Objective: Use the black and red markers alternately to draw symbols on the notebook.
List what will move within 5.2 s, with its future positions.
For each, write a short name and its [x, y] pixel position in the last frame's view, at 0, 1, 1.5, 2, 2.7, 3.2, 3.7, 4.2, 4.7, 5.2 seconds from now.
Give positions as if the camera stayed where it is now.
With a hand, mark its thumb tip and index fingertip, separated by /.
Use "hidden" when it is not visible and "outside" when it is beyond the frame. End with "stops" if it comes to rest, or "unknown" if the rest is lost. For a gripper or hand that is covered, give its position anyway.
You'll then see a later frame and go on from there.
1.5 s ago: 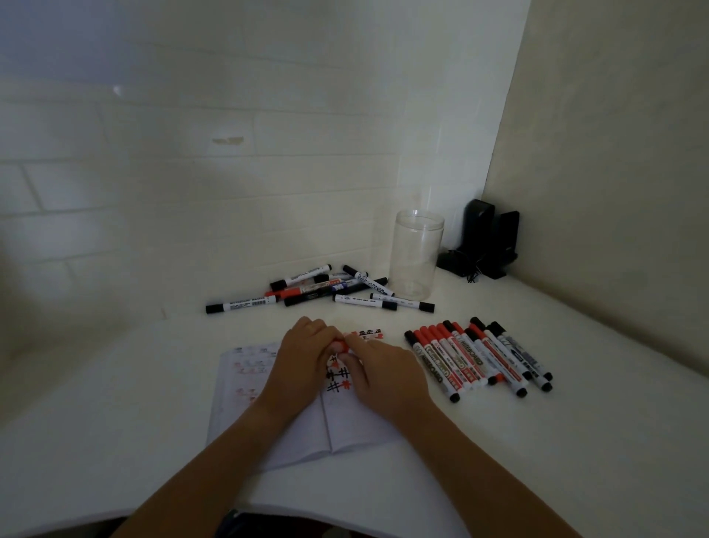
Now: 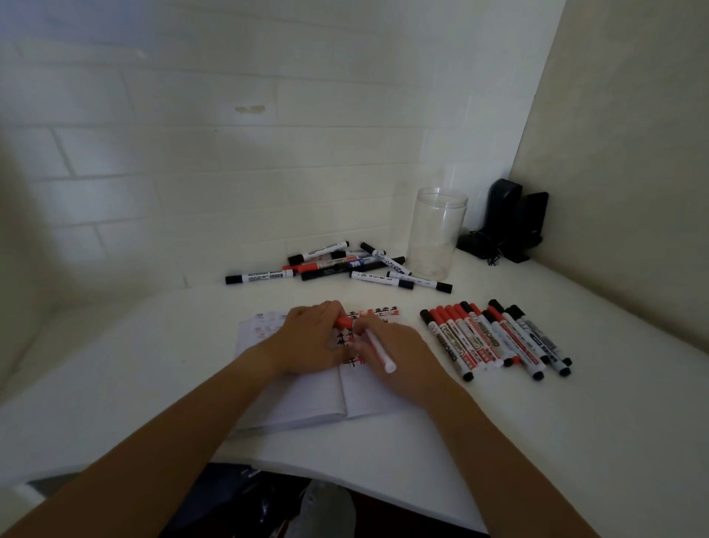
white marker with red cap: [379, 349] [395, 326] [399, 326] [395, 328] [394, 327] [405, 323] [406, 324] [407, 321] [384, 317] [371, 320]
left hand: [358, 344]/[341, 327] [354, 326]/[331, 315] [352, 331]/[329, 318] [352, 333]/[331, 317] [352, 334]/[330, 320] [351, 333]/[330, 321] [352, 333]/[331, 322] [344, 325]/[333, 325] [348, 330]/[339, 329] [359, 326]/[360, 336]
right hand: [356, 338]/[355, 329] [368, 325]/[370, 324] [371, 329]/[380, 336] [368, 332]/[377, 338] [368, 329]/[377, 338] [379, 327]/[386, 337] [385, 325]/[392, 336] [372, 311]/[379, 318] [360, 322]/[361, 317] [403, 284]/[362, 315]

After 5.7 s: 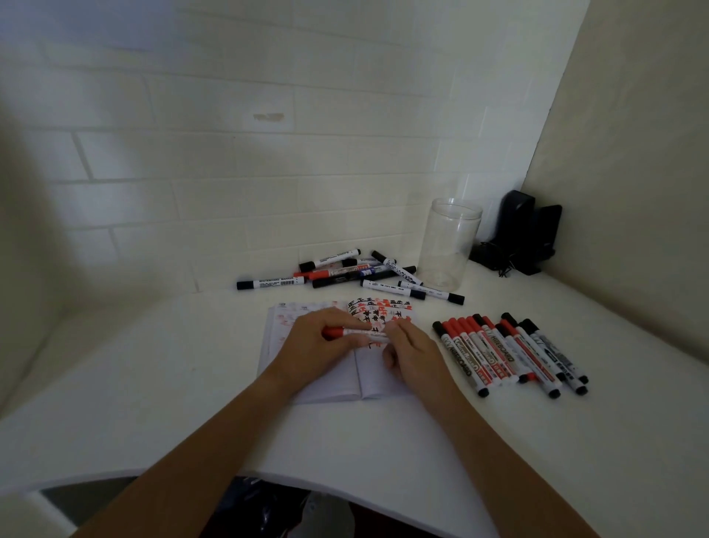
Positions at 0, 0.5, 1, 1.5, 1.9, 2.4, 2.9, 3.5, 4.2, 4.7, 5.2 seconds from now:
white marker with red cap: [360, 335] [357, 336] [364, 341] [436, 338] outside outside hidden hidden hidden hidden hidden
white marker with black cap and bold label: [271, 283] [271, 283] [271, 283] [271, 283] [271, 283] [271, 283] [271, 283] [271, 283] [273, 284] [345, 286] [378, 320]
left hand: [367, 339]/[370, 319] [364, 337]/[366, 331] [347, 337]/[353, 322] [388, 342]/[398, 322] [662, 470]/[690, 462] outside outside [462, 357]/[478, 353] [274, 302]/[273, 276] [337, 288]/[346, 285] [356, 304]/[351, 321]
right hand: [390, 323]/[386, 344] [378, 329]/[380, 346] [369, 351]/[370, 345] [454, 359]/[457, 355] outside outside outside [497, 354]/[489, 352] [376, 327]/[369, 329] [386, 319]/[389, 290] [378, 317]/[375, 310]

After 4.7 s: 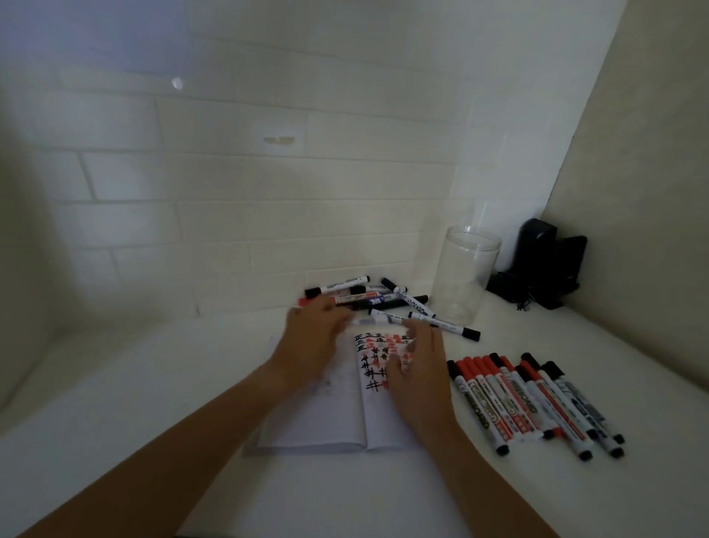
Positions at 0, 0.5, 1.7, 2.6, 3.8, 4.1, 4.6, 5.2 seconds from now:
white marker with black cap and bold label: [352, 315] [386, 355] [407, 366] [421, 363] [416, 363] [418, 363] [431, 356] [399, 362]
left hand: [343, 320]/[353, 316] [362, 339]/[356, 356] [378, 373]/[362, 349] [378, 373]/[362, 348] [379, 375]/[362, 349] [378, 374]/[363, 350] [361, 365]/[365, 354] [366, 369]/[370, 357]
right hand: [394, 356]/[399, 325] [386, 355]/[383, 346] [417, 342]/[401, 329] [388, 371]/[400, 384] [385, 373]/[399, 385] [388, 372]/[398, 381] [393, 341]/[405, 352] [371, 356]/[375, 351]

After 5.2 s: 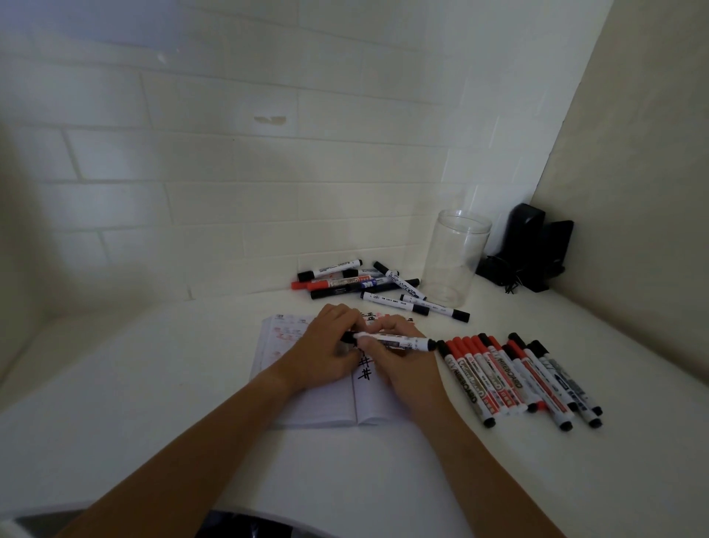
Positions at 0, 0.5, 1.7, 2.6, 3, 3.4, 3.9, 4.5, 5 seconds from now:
white marker with black cap and bold label: [391, 342] [385, 341] [366, 340] [383, 351] [382, 351] [419, 339] [458, 369] stops
left hand: [359, 349]/[362, 337] [345, 346]/[355, 312] [366, 337]/[371, 335] [342, 334]/[368, 305] [350, 342]/[367, 344] [348, 335]/[362, 330] [370, 308]/[384, 286] [375, 300]/[377, 300] [374, 311]/[383, 326]
right hand: [364, 335]/[368, 331] [393, 322]/[378, 335] [371, 341]/[370, 343] [352, 336]/[382, 364] [355, 337]/[377, 356] [419, 347]/[424, 334] [398, 332]/[395, 332] [397, 334]/[398, 326] [375, 338]/[380, 308]

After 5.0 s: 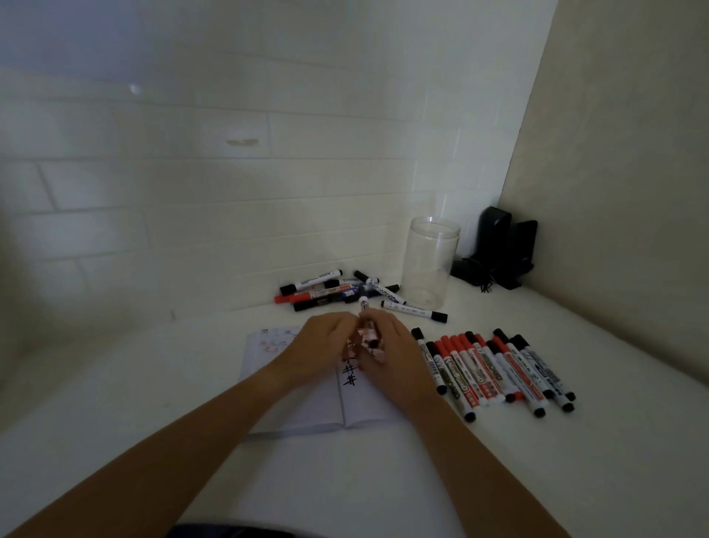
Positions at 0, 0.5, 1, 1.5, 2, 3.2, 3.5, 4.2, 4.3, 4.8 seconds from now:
white marker with black cap: [368, 322] [362, 352] [347, 352] [347, 361] [343, 351] [378, 323] [362, 323] [400, 344] stops
left hand: [352, 318]/[363, 332] [341, 352]/[338, 350] [338, 344]/[336, 358] [333, 348]/[336, 355] [332, 338]/[335, 360] [332, 356]/[329, 355] [341, 361]/[333, 356] [345, 368]/[336, 353] stops
right hand: [356, 344]/[358, 315] [359, 355]/[355, 345] [344, 353]/[350, 345] [337, 355]/[361, 364] [343, 356]/[342, 335] [379, 328]/[376, 304] [388, 337]/[374, 313] [374, 351]/[376, 370] [374, 351]/[376, 369] [373, 353]/[382, 369]

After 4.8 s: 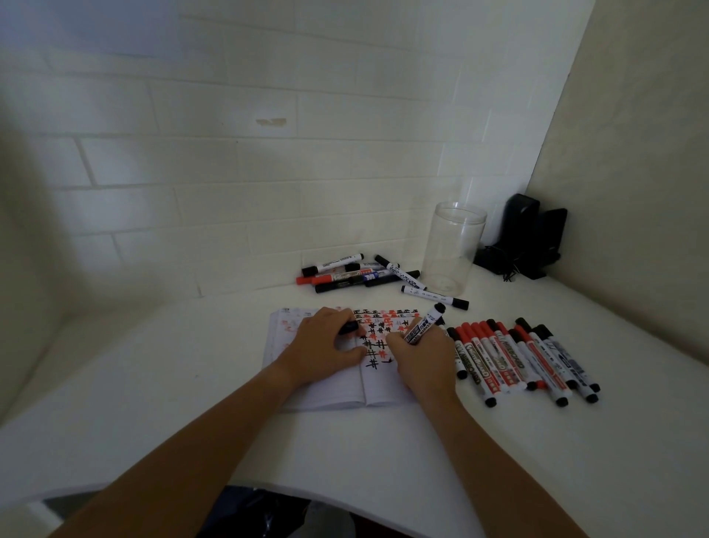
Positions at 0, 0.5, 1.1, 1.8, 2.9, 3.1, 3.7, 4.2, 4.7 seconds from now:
white marker with black cap: [422, 327] [422, 327] [417, 325] [410, 333] [367, 332] [358, 334] [357, 334] [418, 323] hidden
left hand: [367, 350]/[359, 335] [365, 347]/[359, 337] [365, 346]/[359, 336] [352, 341]/[355, 337] [369, 344]/[372, 319] [360, 336]/[366, 324] [348, 332]/[353, 324] [345, 320]/[346, 324] [361, 283]/[359, 262]
right hand: [395, 335]/[405, 351] [395, 332]/[402, 351] [391, 337]/[401, 353] [386, 319]/[384, 327] [391, 319]/[384, 335] [381, 319]/[377, 338] [374, 327]/[374, 331] [416, 330]/[413, 315] [429, 327]/[428, 319]

